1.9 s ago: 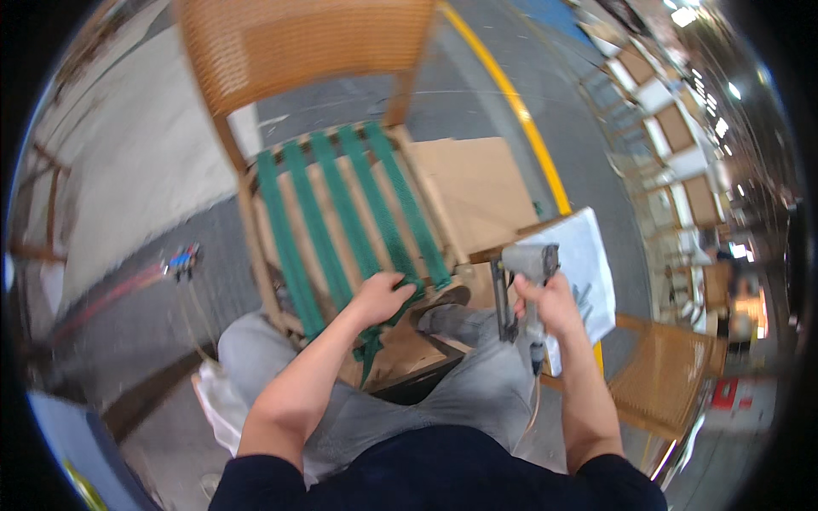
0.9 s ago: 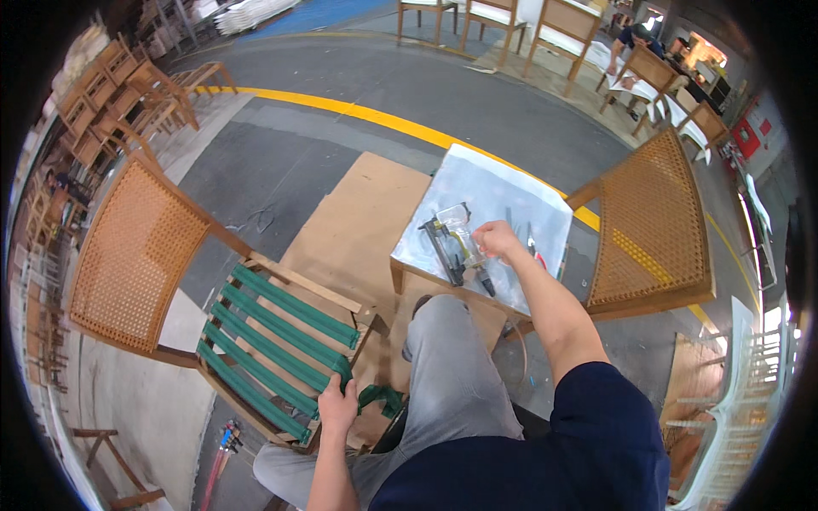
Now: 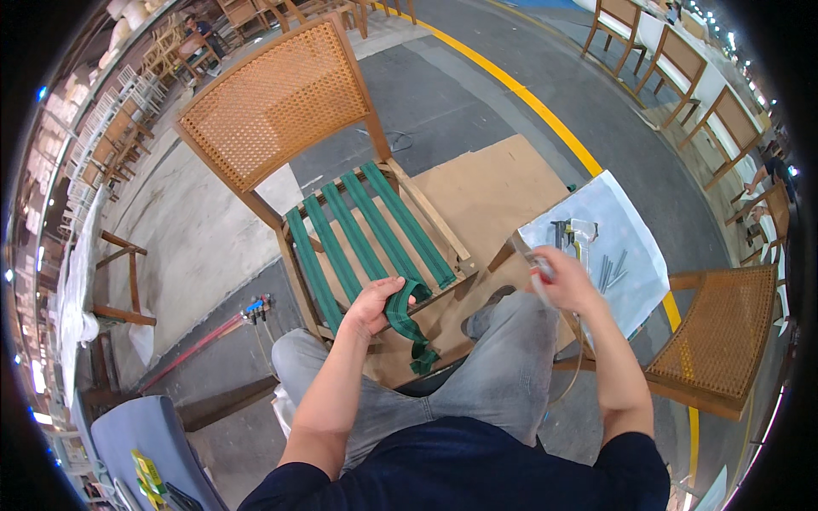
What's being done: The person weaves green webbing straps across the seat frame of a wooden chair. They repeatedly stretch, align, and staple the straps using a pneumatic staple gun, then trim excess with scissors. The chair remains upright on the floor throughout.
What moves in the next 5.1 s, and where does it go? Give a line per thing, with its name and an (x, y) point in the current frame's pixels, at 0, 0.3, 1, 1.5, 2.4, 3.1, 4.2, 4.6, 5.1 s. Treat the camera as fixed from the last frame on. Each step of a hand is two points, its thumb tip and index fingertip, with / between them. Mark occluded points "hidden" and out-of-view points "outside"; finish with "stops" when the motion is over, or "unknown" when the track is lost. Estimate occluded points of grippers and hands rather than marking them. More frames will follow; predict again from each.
wooden chair with cane back and green webbed seat: (358, 227) (358, 227) (358, 227) (358, 227) (358, 232) (371, 194) (368, 232) (378, 226) (372, 245)
red-handled scissors: (534, 264) (456, 287) (459, 293) (459, 291) (617, 310) stops
long green webbing strap: (404, 319) (399, 324) (394, 332) (409, 325) (430, 377) (312, 312) (343, 349) stops
left hand: (403, 276)/(411, 280) (402, 284)/(409, 287) (397, 297)/(403, 298) (404, 297)/(411, 296) (428, 373)/(435, 376) (285, 250)/(274, 246) (270, 301)/(257, 295) (295, 312)/(282, 305) (331, 352)/(317, 343)
right hand: (534, 280)/(536, 255) (472, 303)/(463, 279) (474, 306)/(470, 287) (458, 298)/(459, 278) (437, 293)/(445, 307) (451, 217)/(454, 224) (460, 209)/(469, 208) (474, 218)/(481, 212) (487, 219)/(495, 208)

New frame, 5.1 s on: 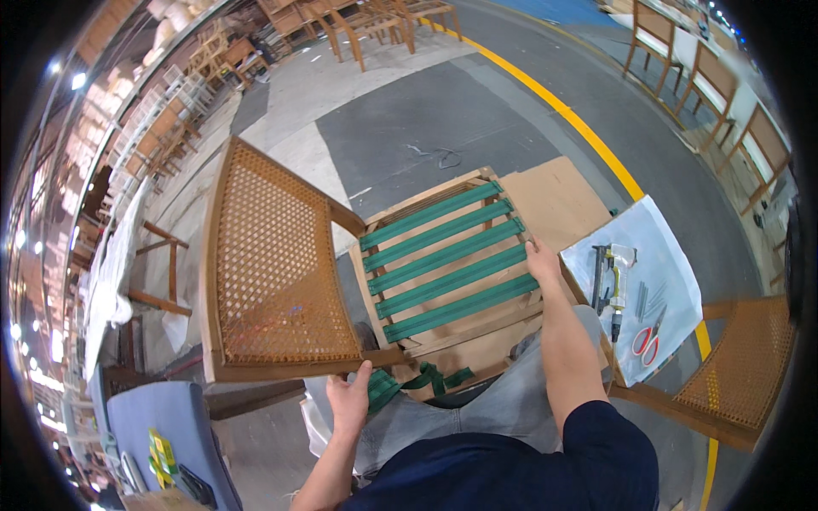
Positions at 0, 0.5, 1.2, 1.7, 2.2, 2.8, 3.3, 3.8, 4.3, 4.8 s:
long green webbing strap: (387, 386) (409, 403) (423, 380) (456, 362) (457, 363) (437, 357) (436, 357) (416, 328) (422, 316) (399, 297)
left hand: (368, 364)/(356, 354) (398, 399)/(399, 385) (418, 391)/(426, 376) (461, 384)/(466, 365) (359, 388)/(365, 378) (422, 322)/(435, 325) (423, 325)/(434, 329) (391, 299)/(406, 297) (402, 281)/(411, 287) (367, 261)/(384, 258)
right hand: (526, 242)/(534, 232) (526, 269)/(539, 265) (563, 249)/(569, 259) (464, 338)/(460, 354) (456, 343)/(451, 348) (442, 333)/(429, 337) (432, 335)/(426, 335) (418, 306)/(415, 306) (425, 292)/(425, 295) (397, 266)/(394, 266)

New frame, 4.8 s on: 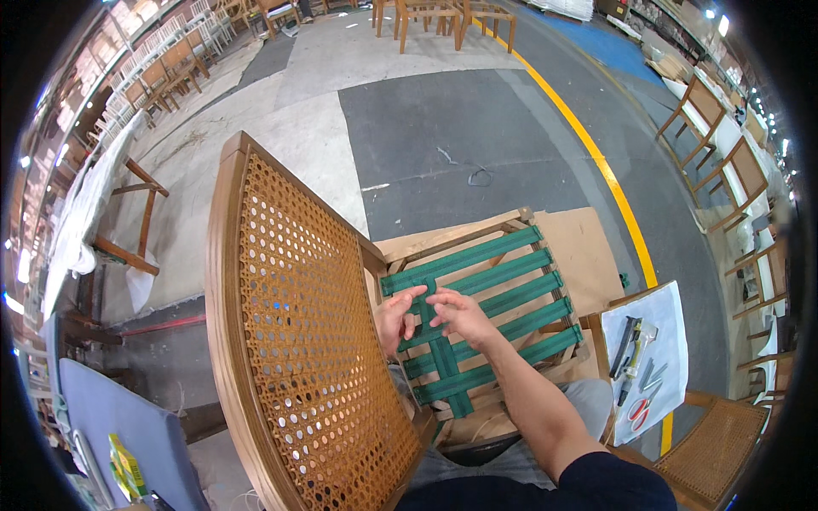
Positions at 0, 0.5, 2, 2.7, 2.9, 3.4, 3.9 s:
gray pneumatic staple gun: (633, 349) (633, 349) (633, 349) (633, 349) (633, 349) (642, 329) (455, 258)
long green webbing strap: (438, 345) (433, 332) (421, 324) (432, 335) (455, 343) (422, 338) (416, 338)
left hand: (408, 293)/(422, 289) (398, 270)/(400, 263) (404, 272)/(395, 257) (404, 277)/(393, 259) (409, 271)/(396, 252) (409, 270)/(394, 252) (418, 268)/(403, 250)
right hand: (438, 303)/(431, 301) (435, 259)/(433, 260) (414, 253)/(414, 252) (457, 253)/(458, 248) (610, 302)/(612, 301) (640, 331)/(649, 316) (439, 248)/(443, 248)

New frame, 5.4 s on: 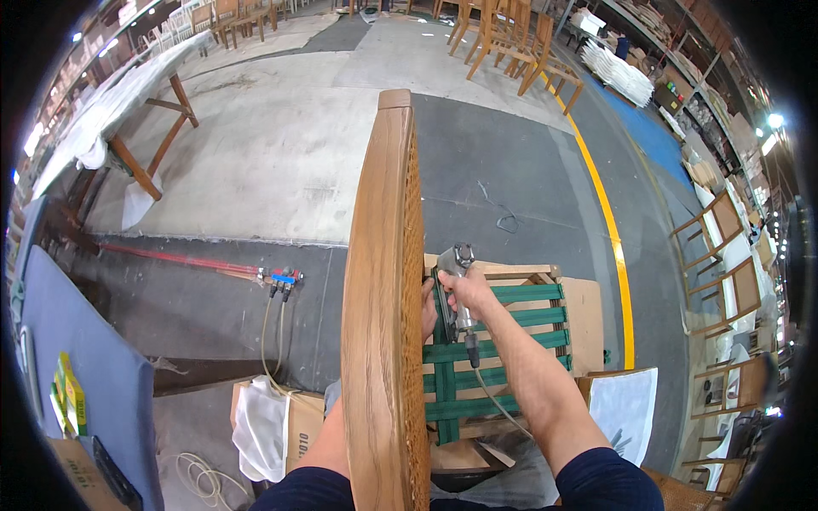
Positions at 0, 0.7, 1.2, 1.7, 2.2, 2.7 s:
wooden chair with cane back and green webbed seat: (463, 353) (463, 353) (463, 353) (475, 337) (486, 312) (491, 310)
gray pneumatic staple gun: (456, 286) (466, 278) (541, 303) (617, 409) (607, 420) (607, 420)
long green webbing strap: (444, 364) (447, 353) (451, 354) (498, 371) (498, 371) (499, 390)
left hand: (430, 294)/(430, 276) (433, 281)/(432, 266) (438, 284)/(437, 270) (409, 328)/(415, 332) (411, 323)/(417, 326) (462, 408)/(461, 410)
right hand: (438, 271)/(443, 275) (449, 265)/(455, 269) (534, 290)/(534, 292) (628, 389)/(617, 397) (625, 404)/(621, 404) (482, 403)/(478, 402)

